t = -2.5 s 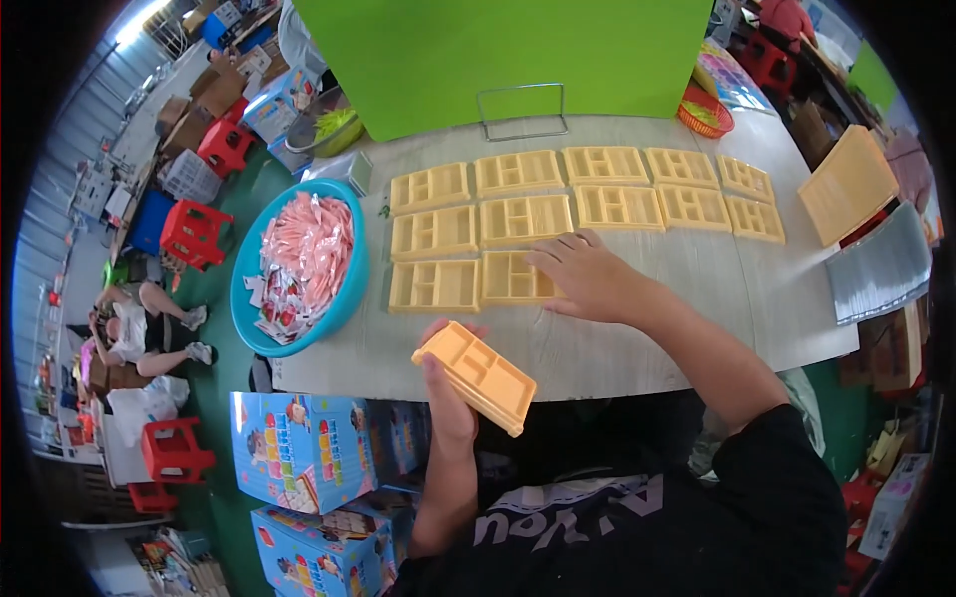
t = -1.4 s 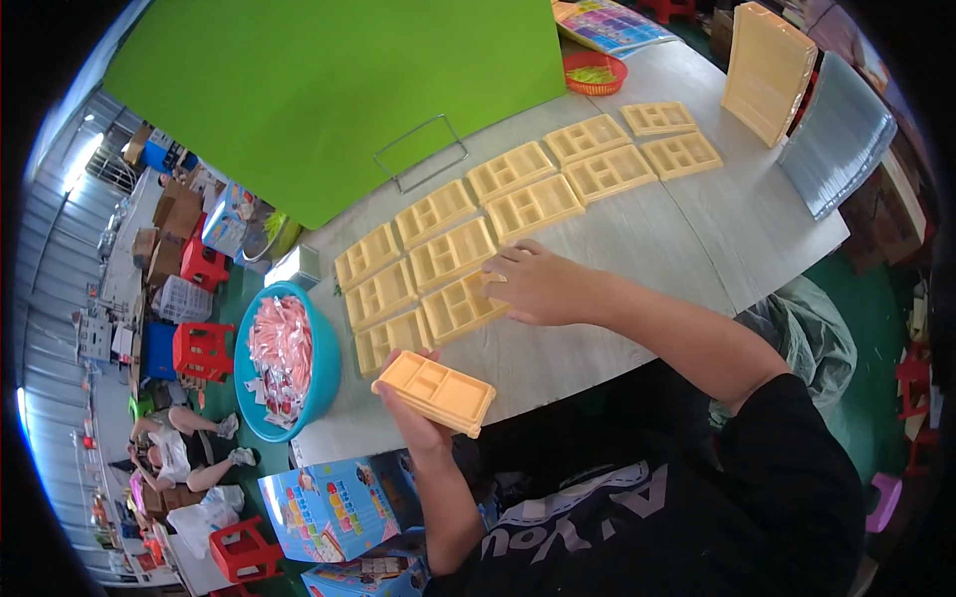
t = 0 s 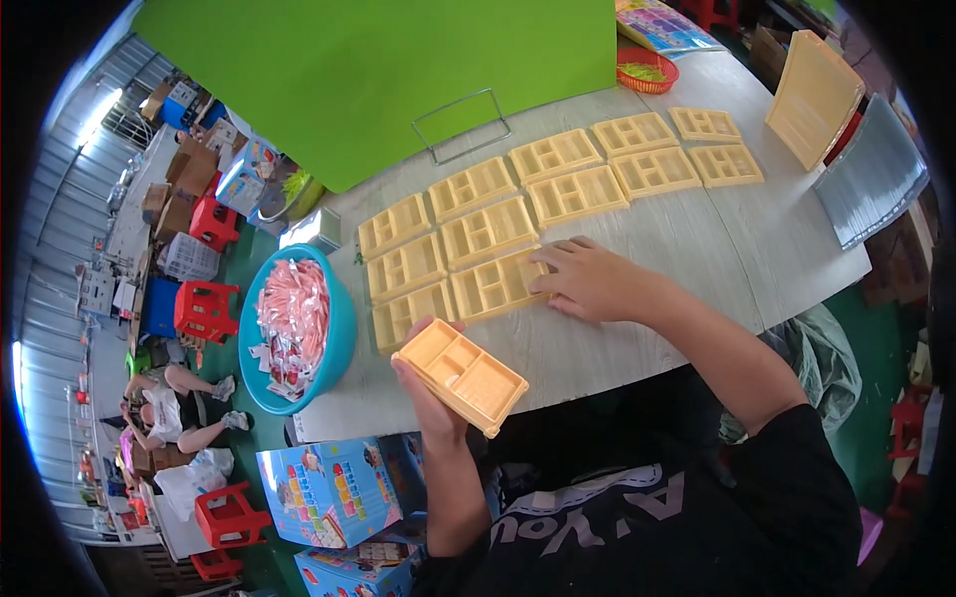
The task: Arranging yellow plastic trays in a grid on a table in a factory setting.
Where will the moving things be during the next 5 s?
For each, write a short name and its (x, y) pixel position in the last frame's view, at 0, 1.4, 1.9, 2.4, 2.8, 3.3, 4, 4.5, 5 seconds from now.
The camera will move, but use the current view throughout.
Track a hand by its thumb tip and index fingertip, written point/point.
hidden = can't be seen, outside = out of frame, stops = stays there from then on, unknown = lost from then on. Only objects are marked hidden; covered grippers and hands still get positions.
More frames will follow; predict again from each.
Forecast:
stack of yellow plastic trays: (462, 376) (518, 374) (522, 362) (560, 356) (544, 359) (559, 354) (599, 334) (580, 351) (543, 371)
yellow plastic compartment tray: hidden hidden hidden hidden (699, 229) (679, 227) stops
yellow plastic compartment tray: hidden hidden hidden hidden hidden hidden hidden (706, 270) (753, 223)
left hand: (384, 360)/(428, 318) (459, 359)/(488, 310) (463, 362)/(488, 300) (522, 352)/(531, 289) (492, 348)/(514, 295) (508, 342)/(529, 286) (584, 339)/(562, 270) (541, 344)/(536, 288) (488, 356)/(505, 304)
right hand: (555, 305)/(541, 291) (633, 276)/(611, 227) (611, 309)/(590, 255) (592, 398)/(580, 343) (725, 263)/(718, 210) (713, 245)/(691, 203) (619, 379)/(611, 320) (726, 311)/(719, 258) (778, 240)/(757, 202)

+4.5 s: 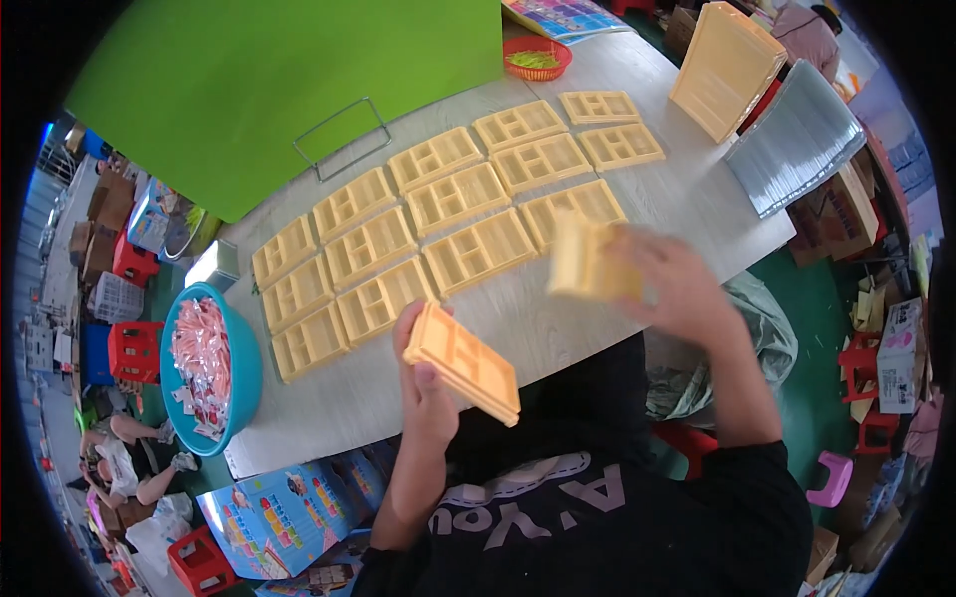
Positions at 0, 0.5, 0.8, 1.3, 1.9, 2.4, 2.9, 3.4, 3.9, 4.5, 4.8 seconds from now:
stack of yellow plastic trays: (465, 363) (433, 385) (432, 386) (444, 374) (468, 378) (403, 412) (373, 531) (354, 502) (347, 497) (353, 508) (350, 485)
yellow plastic compartment tray: (597, 260) (655, 201) (648, 196) stops
yellow plastic compartment tray: hidden hidden hidden hidden hidden hidden (357, 412) (336, 400) (338, 390) (330, 393) (330, 393)
left hand: (417, 364)/(416, 302) (373, 381)/(391, 321) (369, 374)/(396, 321) (379, 365)/(409, 314) (438, 393)/(425, 317) (363, 433)/(349, 367) (402, 583)/(329, 512) (373, 552)/(310, 470) (351, 538)/(307, 450) (350, 544)/(311, 458) (336, 524)/(302, 452)
right hand: (626, 299)/(611, 245) (685, 216)/(659, 180) (678, 209)/(652, 178) (680, 216)/(661, 183) (502, 428)/(481, 354) (454, 432)/(424, 380) (397, 422)/(364, 385) (377, 406)/(346, 377) (392, 391)/(376, 369) (386, 399)/(372, 378) (391, 498)/(356, 437)

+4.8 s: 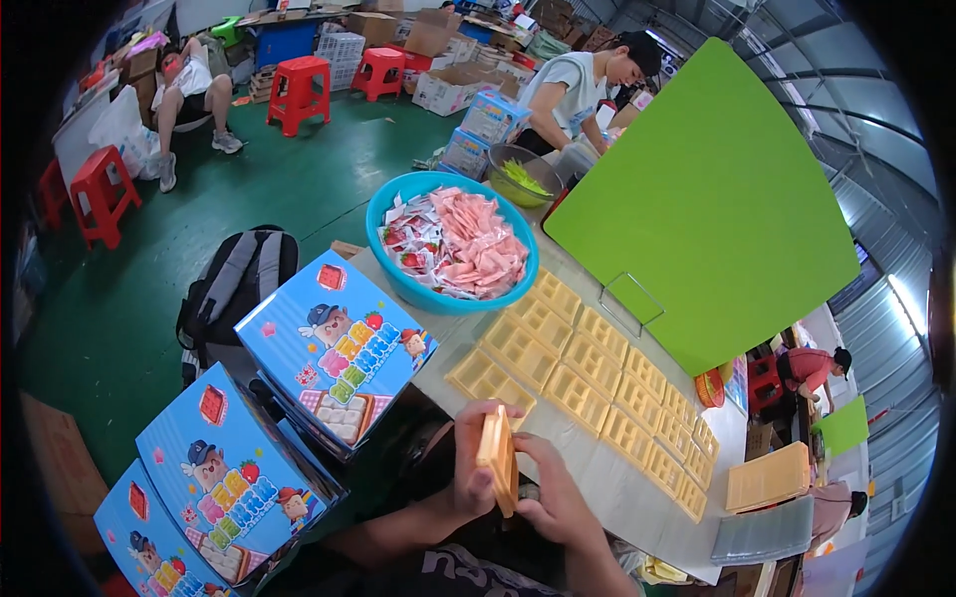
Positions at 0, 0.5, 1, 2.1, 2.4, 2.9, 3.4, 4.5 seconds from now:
stack of yellow plastic trays: (499, 458) (512, 454) (528, 456) (482, 441) (487, 438) (536, 443) (529, 448) (543, 480)
left hand: (481, 471)/(490, 399) (518, 473)/(511, 401) (533, 457)/(515, 390) (451, 417)/(474, 370) (458, 418)/(474, 368) (543, 455)/(531, 396) (548, 470)/(530, 394) (538, 452)/(551, 406)
right hand: (519, 497)/(522, 439) (514, 496)/(514, 448) (528, 493)/(529, 453) (559, 466)/(584, 427) (551, 463)/(572, 422) (523, 500)/(533, 445) (545, 486)/(527, 445) (610, 513)/(632, 481)

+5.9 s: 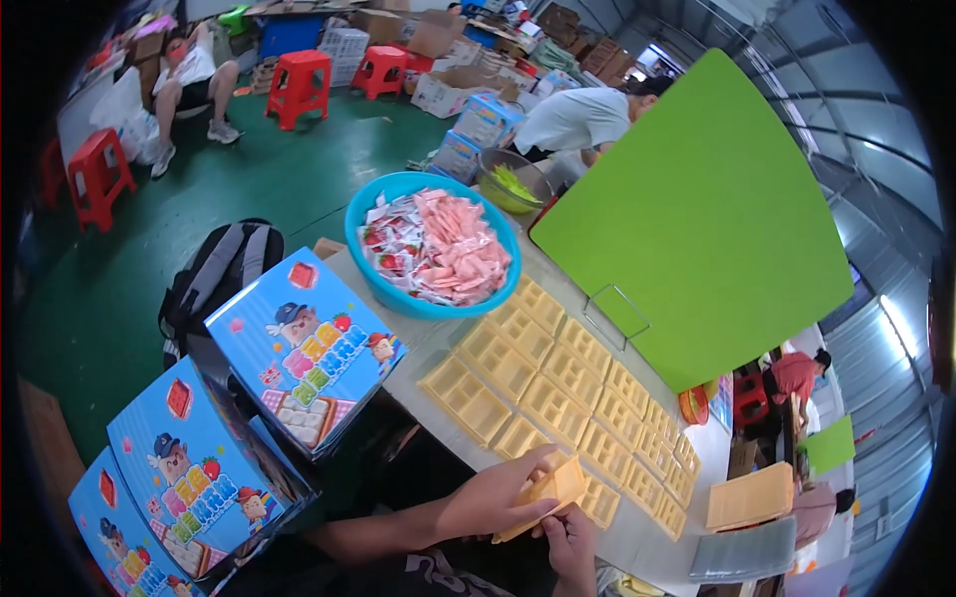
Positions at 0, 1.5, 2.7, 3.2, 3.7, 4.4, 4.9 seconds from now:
stack of yellow plastic trays: (548, 494) (566, 515) hidden hidden hidden hidden hidden
yellow plastic compartment tray: (596, 500) (596, 500) (596, 500) (596, 500) (596, 500) (569, 492) (568, 490)
yellow plastic compartment tray: hidden hidden (564, 501) (570, 504) (624, 539) (654, 552) (652, 549)
left hand: (552, 502)/(554, 450) (546, 533)/(575, 460) (565, 494)/(570, 468) (572, 504)/(575, 473) (591, 539)/(607, 506) (553, 529)/(575, 511) (555, 531)/(576, 507)
right hand: (542, 517)/(538, 514) (565, 536)/(564, 535) (624, 547)/(627, 540) (609, 553)/(620, 539) (577, 569)/(609, 538) (657, 577)/(668, 557) (658, 574)/(666, 556)

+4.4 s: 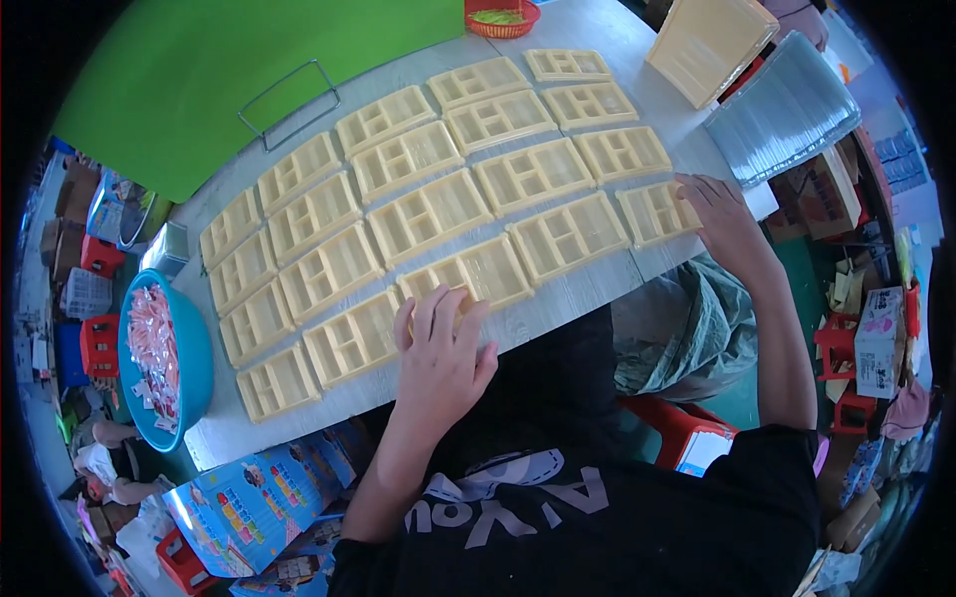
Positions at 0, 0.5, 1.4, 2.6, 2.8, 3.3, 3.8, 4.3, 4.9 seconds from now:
yellow plastic compartment tray: (465, 281) (462, 279) (466, 277) (479, 270) (482, 265) (481, 256) (462, 277) (467, 286) (465, 290)
left hand: (488, 345)/(481, 305) (492, 343)/(477, 300) (498, 341)/(484, 297) (516, 328)/(494, 294) (522, 322)/(501, 299) (524, 312)/(506, 300) (493, 342)/(478, 312) (410, 364)/(389, 329) (393, 365)/(378, 337)
right hand: (702, 229)/(686, 198) (699, 224)/(683, 197) (605, 276)/(598, 250) (603, 256)/(597, 239) (592, 246)/(590, 230) (567, 244)/(561, 227) (575, 298)/(567, 283) (496, 338)/(476, 323) (483, 344)/(466, 328)

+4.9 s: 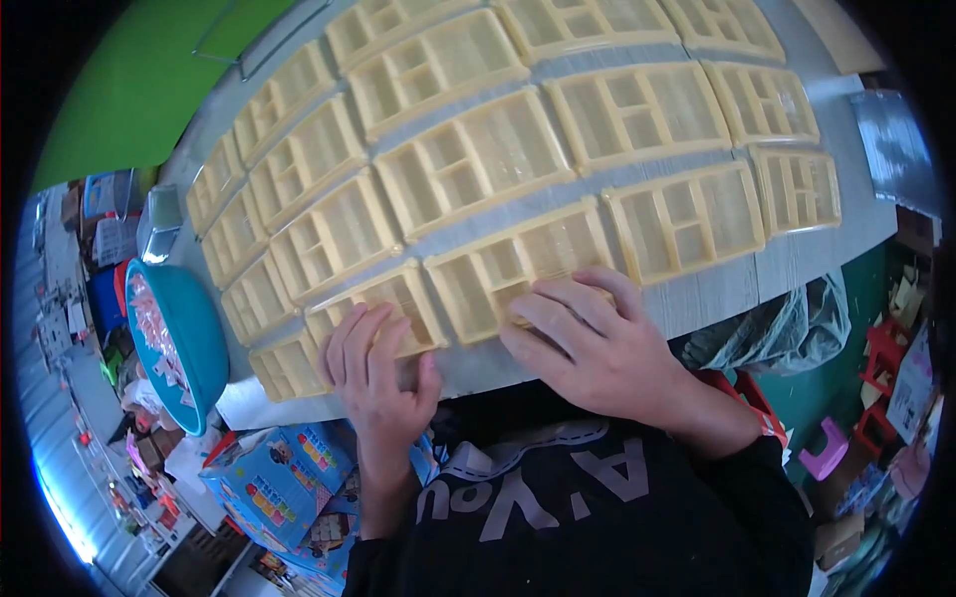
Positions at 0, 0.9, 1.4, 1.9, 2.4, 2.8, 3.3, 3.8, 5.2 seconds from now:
yellow plastic compartment tray: (290, 367) (290, 367) (276, 385) (275, 383) (283, 372) (281, 362) stops
yellow plastic compartment tray: (684, 221) (684, 221) (684, 221) (684, 221) (684, 221) (684, 221) (685, 222) (668, 216) (661, 211)
left hand: (423, 352)/(403, 322) (429, 346)/(412, 320) (349, 380)/(322, 366) (358, 383)/(328, 363) (339, 383)/(309, 366) (342, 379)/(311, 359) (364, 374)/(319, 353) (362, 374)/(320, 349) (334, 371)/(297, 344)
right hand: (540, 347)/(518, 327) (538, 333)/(513, 319) (550, 314)/(520, 289) (560, 318)/(534, 291) (549, 320)/(529, 292) (544, 319)/(522, 293) (665, 288)/(671, 250) (644, 295)/(647, 259) (768, 215)/(771, 201)

